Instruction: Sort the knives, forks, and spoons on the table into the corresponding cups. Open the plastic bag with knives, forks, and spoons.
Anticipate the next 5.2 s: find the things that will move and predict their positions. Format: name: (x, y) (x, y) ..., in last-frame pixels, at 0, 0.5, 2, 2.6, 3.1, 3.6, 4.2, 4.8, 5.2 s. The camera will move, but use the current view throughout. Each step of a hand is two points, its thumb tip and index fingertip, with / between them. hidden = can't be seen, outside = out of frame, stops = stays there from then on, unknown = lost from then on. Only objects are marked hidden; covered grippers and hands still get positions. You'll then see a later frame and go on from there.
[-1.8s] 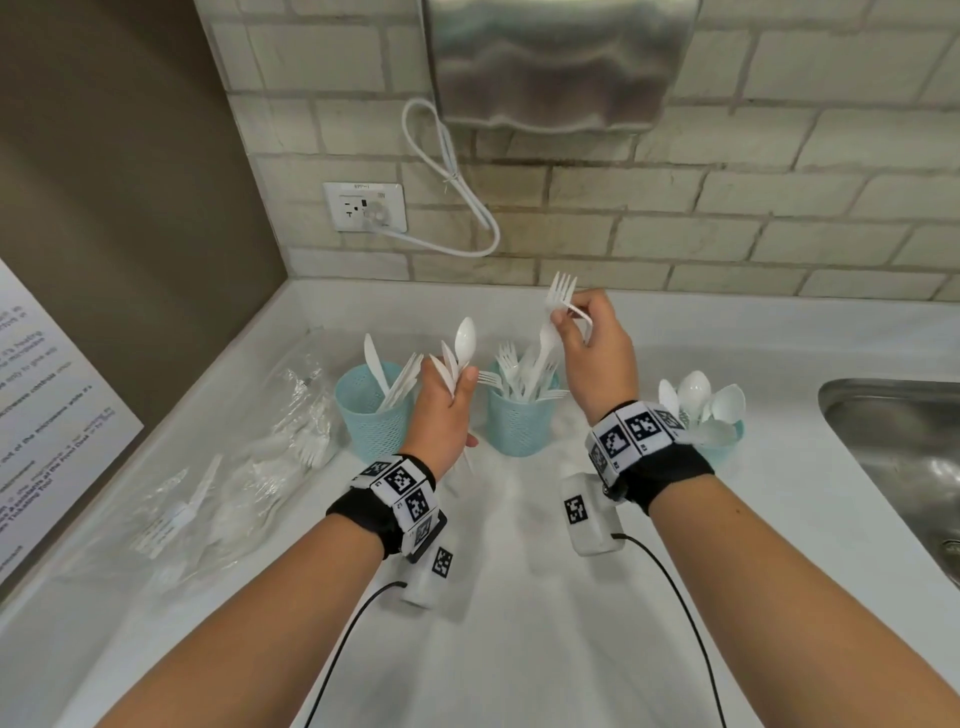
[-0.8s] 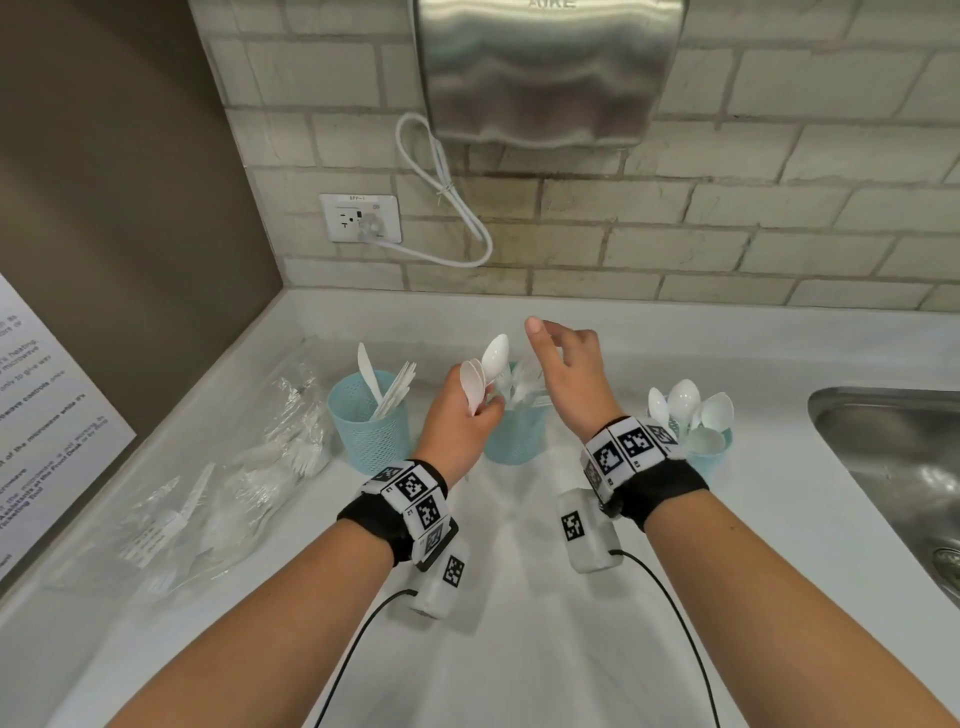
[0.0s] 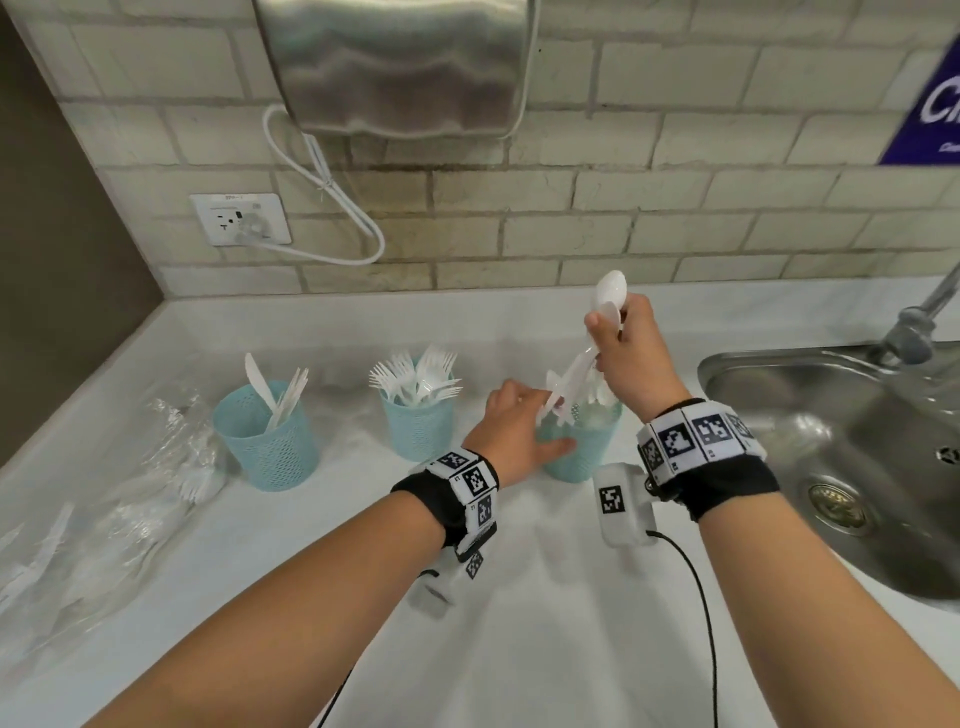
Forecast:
clear plastic cutlery bag: (113, 518) (113, 518) (127, 534) (361, 514) (348, 524) (364, 518) (366, 523) (381, 527) (369, 536)
left hand: (570, 439)/(554, 406) (578, 432)/(554, 407) outside/(57, 565) (253, 501)/(247, 496) (231, 482)/(231, 467) (177, 479)/(182, 477) (153, 492)/(136, 498) (187, 558)/(278, 513) (236, 525)/(255, 498)
right hand: (593, 305)/(602, 309) (594, 337)/(598, 338) outside/(38, 600) (460, 456)/(466, 456) (381, 462)/(380, 448) (251, 477)/(258, 476) (504, 471)/(498, 449) (479, 485)/(465, 486) (471, 481)/(454, 476)

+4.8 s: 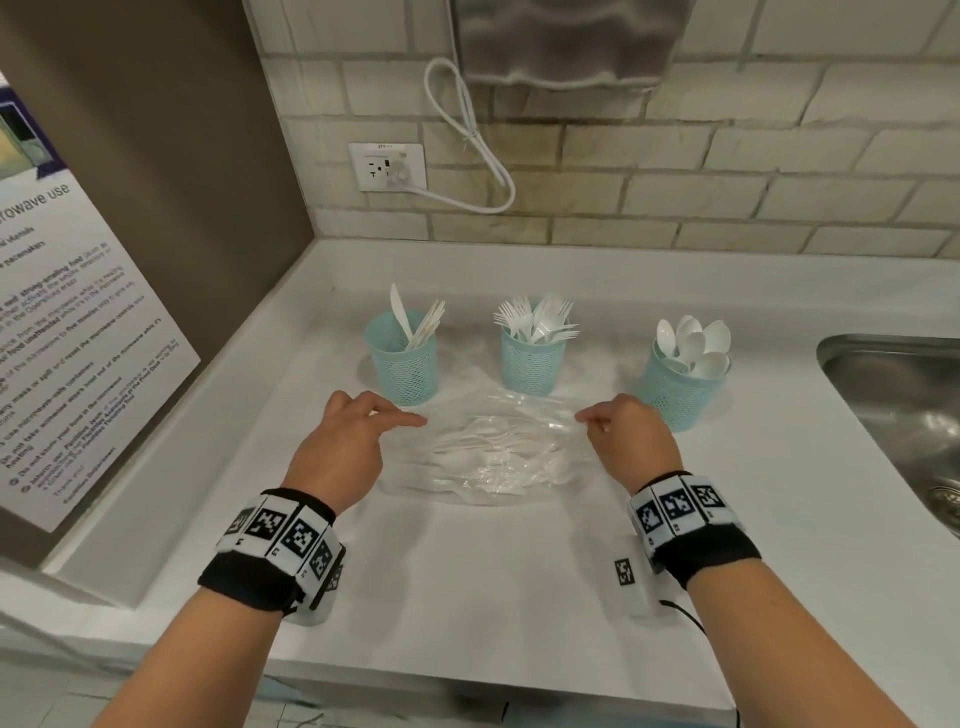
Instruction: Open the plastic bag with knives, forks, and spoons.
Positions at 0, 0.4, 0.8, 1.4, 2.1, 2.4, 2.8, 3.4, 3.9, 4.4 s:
left hand: (358, 435)/(424, 413) (394, 417)/(407, 398) (412, 453)/(404, 377) (381, 412)/(390, 402) (376, 438)/(394, 421) (383, 466)/(389, 389) (356, 448)/(387, 399) (436, 496)/(450, 442) (472, 487)/(456, 434) (480, 486)/(465, 431)
right hand: (593, 417)/(577, 418) (587, 411)/(569, 407) (565, 444)/(560, 394) (606, 423)/(608, 415) (602, 436)/(585, 442) (591, 436)/(579, 403) (627, 451)/(594, 417) (545, 430)/(538, 415) (517, 418)/(511, 408) (478, 462)/(471, 413)

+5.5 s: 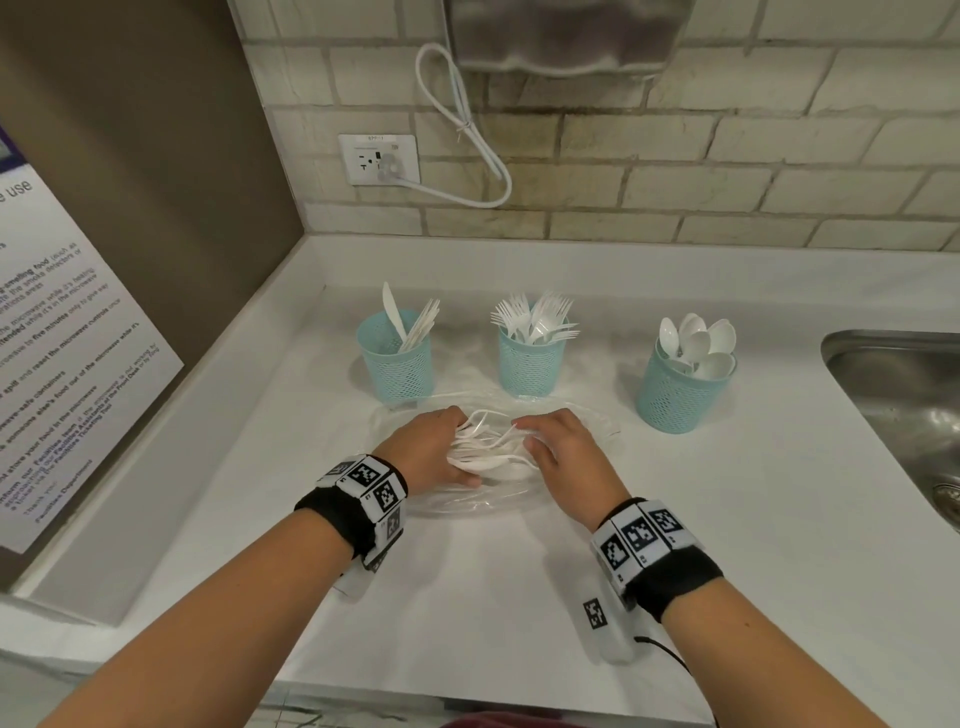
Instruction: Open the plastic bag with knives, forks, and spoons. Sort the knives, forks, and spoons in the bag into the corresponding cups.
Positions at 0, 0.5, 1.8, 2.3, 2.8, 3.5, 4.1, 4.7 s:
clear plastic cutlery bag: (492, 462) (451, 466) stops
large bunch of white plastic cutlery: (487, 444) (484, 434) (421, 398) (371, 402) (372, 390) (401, 329) (412, 335) (400, 337)
white plastic knife: hidden hidden hidden hidden hidden hidden (441, 293) (440, 263)
left hand: (482, 483)/(464, 432) (475, 472)/(465, 437) (441, 437)/(425, 375) (406, 439)/(392, 412) (404, 431)/(393, 410) (428, 370)/(417, 339) (448, 369)/(434, 361) (435, 367)/(423, 362)
right hand: (528, 441)/(513, 421) (509, 448)/(500, 382) (413, 361)/(408, 348) (341, 372)/(378, 317) (384, 353)/(371, 334) (420, 270)/(423, 259) (446, 265)/(446, 267) (422, 263)/(419, 262)

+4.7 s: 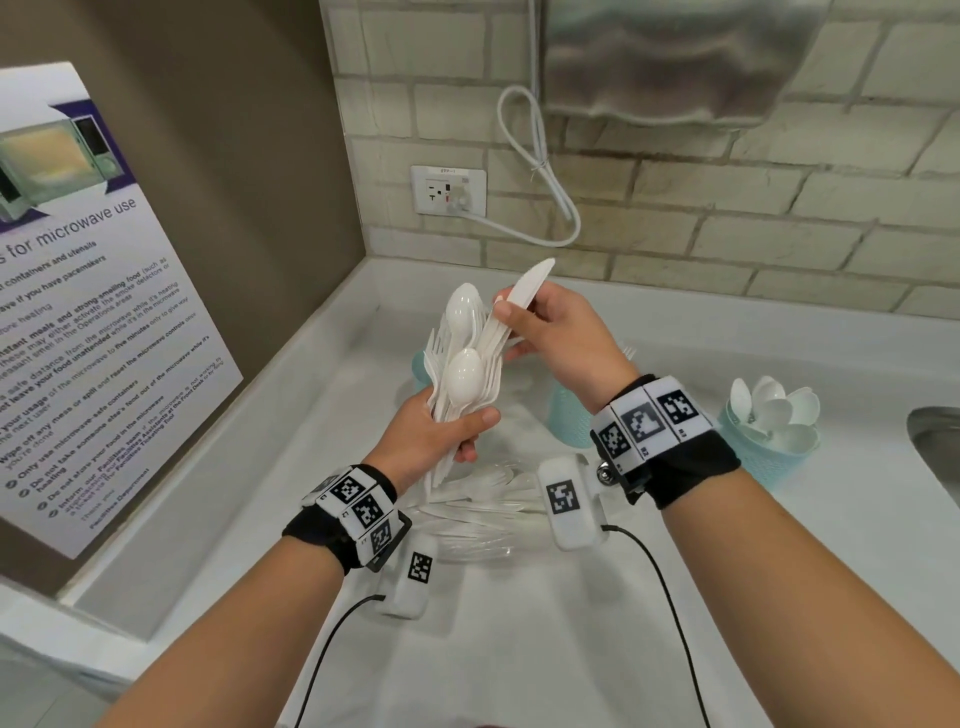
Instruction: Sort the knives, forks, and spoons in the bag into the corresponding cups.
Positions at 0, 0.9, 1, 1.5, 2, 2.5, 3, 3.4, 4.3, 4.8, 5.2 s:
large bunch of white plastic cutlery: (461, 375) (406, 354) (409, 351) (439, 356) (459, 361) (490, 353) (519, 354) (528, 348) (522, 347) (525, 347) (531, 340)
white plastic knife: (513, 306) (472, 314) hidden hidden hidden hidden hidden hidden hidden hidden hidden
small bunch of white plastic forks: hidden hidden hidden hidden (509, 298) (597, 298) (648, 294) (609, 348) (669, 279) hidden hidden
left hand: (494, 410)/(481, 403) (433, 382)/(418, 368) (434, 378)/(419, 366) (462, 377)/(443, 356) (491, 389)/(468, 365) (518, 378)/(508, 378) (553, 371)/(545, 364) (558, 366)/(548, 364) (547, 367)/(541, 369) (552, 366)/(537, 356) (542, 370)/(525, 342)
right hand: (495, 305)/(491, 303) (455, 301)/(457, 296) (453, 293)/(463, 281) (455, 306)/(444, 276) (520, 274)/(523, 286) (565, 280)/(571, 275) (668, 271)/(668, 273) (567, 337)/(563, 349) (649, 264)/(630, 284) (584, 301)/(606, 284) (533, 338)/(563, 312)

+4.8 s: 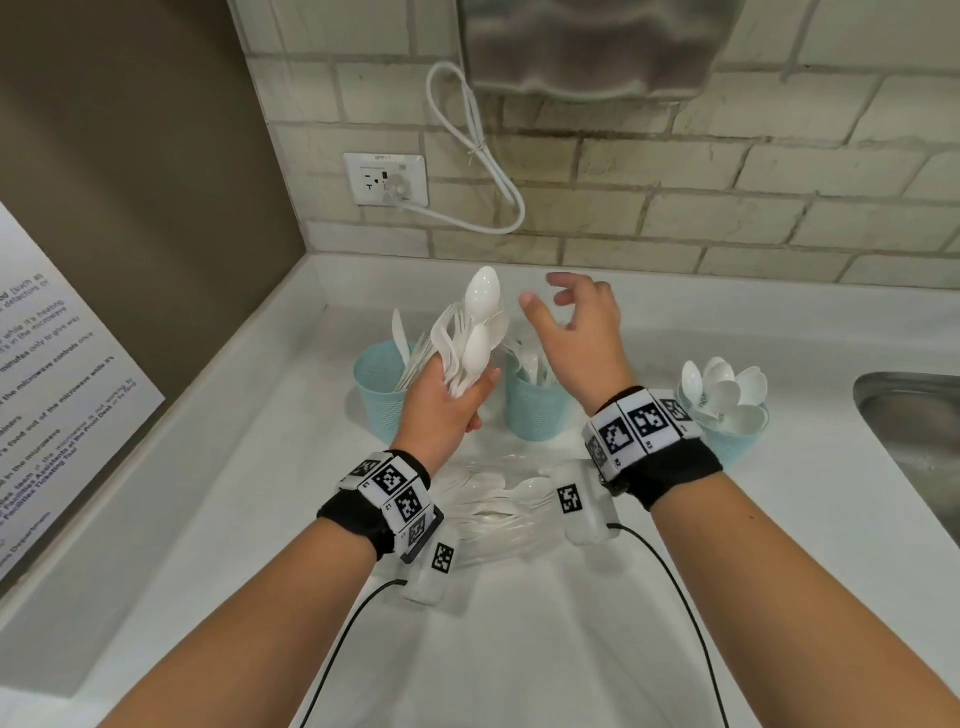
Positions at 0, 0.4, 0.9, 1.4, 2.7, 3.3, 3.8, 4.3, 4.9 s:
large bunch of white plastic cutlery: (466, 345) (471, 339) (467, 340) (433, 337) (403, 322) (446, 336) (467, 335) (475, 346) (473, 350)
white plastic fork: hidden hidden hidden (462, 268) (432, 262) (525, 296) (560, 323) (603, 321) (574, 319)
white plastic fork: hidden hidden hidden hidden hidden hidden (509, 329) (559, 340) hidden
left hand: (496, 364)/(480, 354) (487, 368)/(468, 339) (499, 374)/(479, 339) (478, 365)/(455, 343) (429, 348)/(404, 310) (473, 377)/(485, 371) (495, 349)/(505, 369) (504, 356)/(512, 345) (498, 358)/(486, 358)
right hand: (523, 294)/(547, 274) (469, 338)/(500, 307) (463, 331)/(476, 332) (464, 218)/(467, 241) (433, 253)/(447, 260) (510, 321)/(487, 288) (519, 307)/(509, 316) (576, 302)/(564, 304) (560, 310)/(552, 298)

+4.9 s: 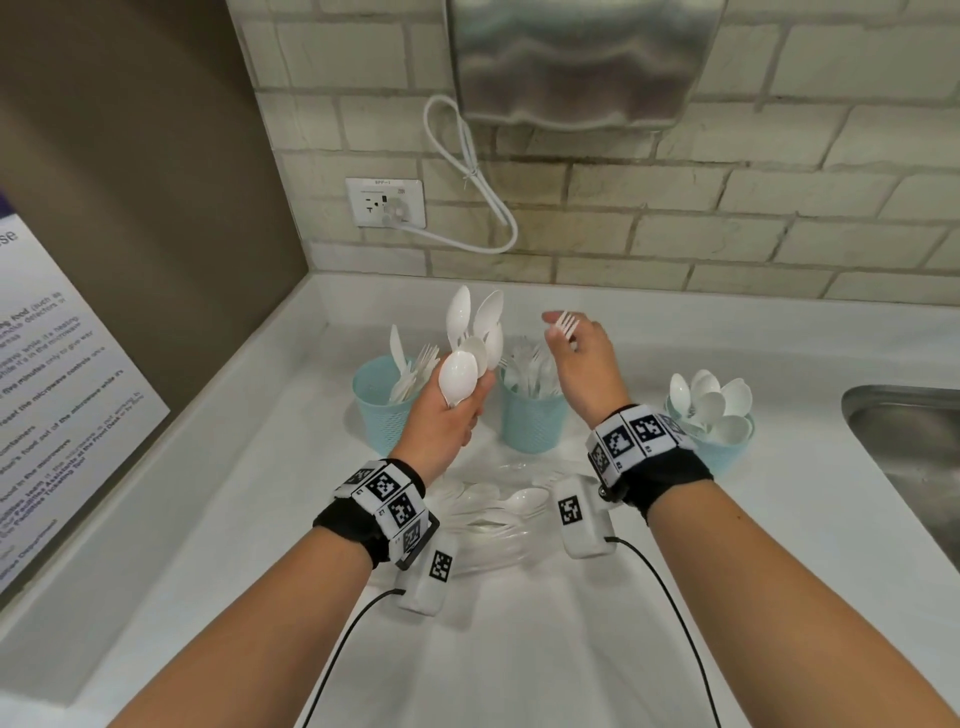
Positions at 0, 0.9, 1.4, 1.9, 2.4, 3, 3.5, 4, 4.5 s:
large bunch of white plastic cutlery: (466, 363) (482, 367) (486, 357) (452, 352) (468, 353) (511, 373) (558, 345) (778, 365) (729, 384)
white plastic fork: hidden (515, 396) (538, 324) (571, 329) (556, 371) hidden hidden hidden hidden
left hand: (490, 371)/(479, 370) (496, 365)/(508, 387) (497, 361)/(509, 380) (455, 356)/(459, 376) (479, 356)/(477, 372) (528, 386)/(524, 370) (594, 354)/(555, 337) (686, 418)/(683, 414) (699, 446)/(684, 427)
right hand: (550, 325)/(543, 313) (516, 356)/(510, 364) (570, 278)/(571, 264) (608, 272)/(591, 257) (550, 378)/(560, 356) (543, 300)/(512, 284) (571, 412)/(564, 363) (740, 378)/(738, 406) (705, 405)/(709, 421)

